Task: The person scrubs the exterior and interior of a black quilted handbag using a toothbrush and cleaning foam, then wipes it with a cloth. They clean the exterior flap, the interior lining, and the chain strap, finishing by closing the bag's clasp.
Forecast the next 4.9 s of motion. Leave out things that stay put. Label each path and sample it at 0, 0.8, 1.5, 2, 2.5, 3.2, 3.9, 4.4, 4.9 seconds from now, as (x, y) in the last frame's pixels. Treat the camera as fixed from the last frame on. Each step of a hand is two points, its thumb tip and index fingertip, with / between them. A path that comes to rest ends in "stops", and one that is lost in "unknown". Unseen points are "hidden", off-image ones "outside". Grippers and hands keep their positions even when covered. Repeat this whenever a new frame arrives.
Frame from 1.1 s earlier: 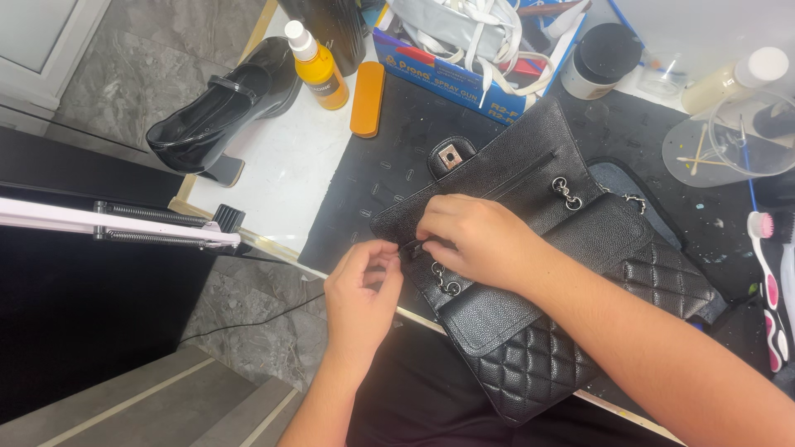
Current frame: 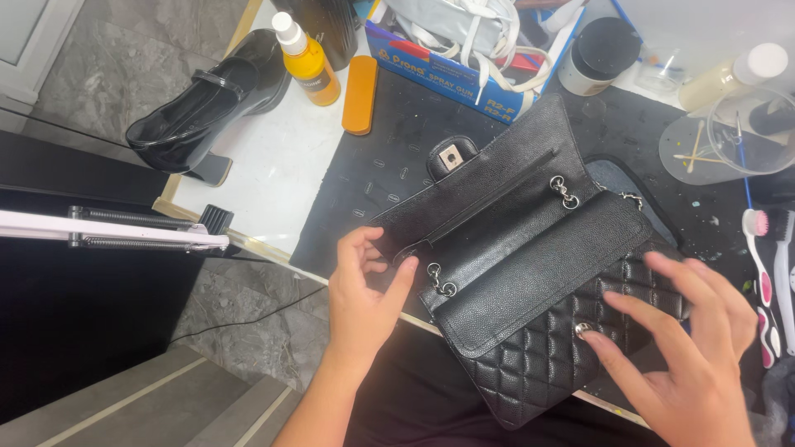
black quilted handbag with chain strap: (537, 271) (536, 268) (533, 268) (533, 270) (533, 270) (532, 269) (532, 271) (543, 287) (585, 293)
left hand: (412, 260)/(377, 230) (401, 276)/(388, 266) (419, 272)/(402, 256) (413, 271)/(406, 252) (408, 262)/(409, 254) (406, 261)/(403, 244) (399, 276)/(389, 262) (417, 292)/(411, 270) (557, 385)/(575, 333)
right hand: (589, 335)/(613, 295) (603, 334)/(609, 293) (596, 336)/(603, 297) (598, 337)/(603, 297) (599, 336)/(605, 297) (598, 336)/(604, 298) (598, 336)/(604, 299) (594, 335)/(604, 298) (614, 358)/(641, 329)

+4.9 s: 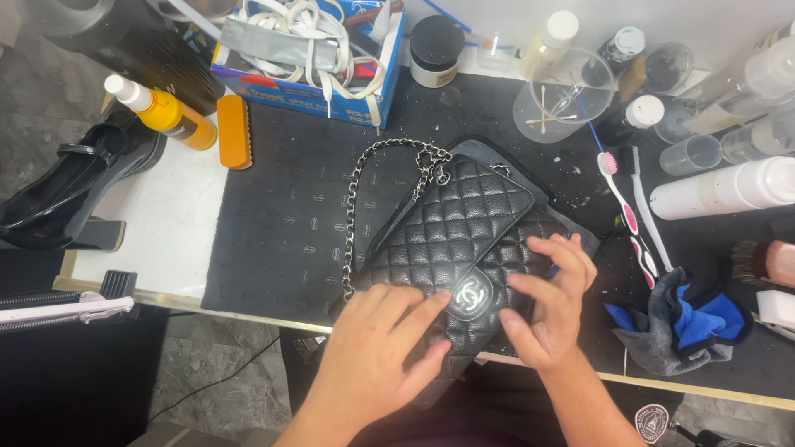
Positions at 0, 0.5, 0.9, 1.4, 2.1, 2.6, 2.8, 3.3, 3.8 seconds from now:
black quilted handbag with chain strap: (455, 258) (464, 263) (472, 261) (447, 276) (487, 328) (544, 243) (541, 242) (525, 247) (533, 250)
left hand: (443, 349)/(443, 297) (484, 318)/(483, 302) (492, 307)/(477, 302) (373, 284)/(351, 270) (411, 371)/(369, 308) (420, 241)/(422, 218) (371, 195)/(381, 174) (417, 179)/(431, 158) (496, 285)/(486, 236)
right hand: (500, 309)/(512, 277) (495, 318)/(495, 296) (499, 318)/(502, 294) (513, 337)/(498, 300) (512, 357)/(549, 299) (600, 288)/(582, 242) (611, 293)/(581, 246) (613, 286)/(561, 248) (577, 289)/(543, 258)

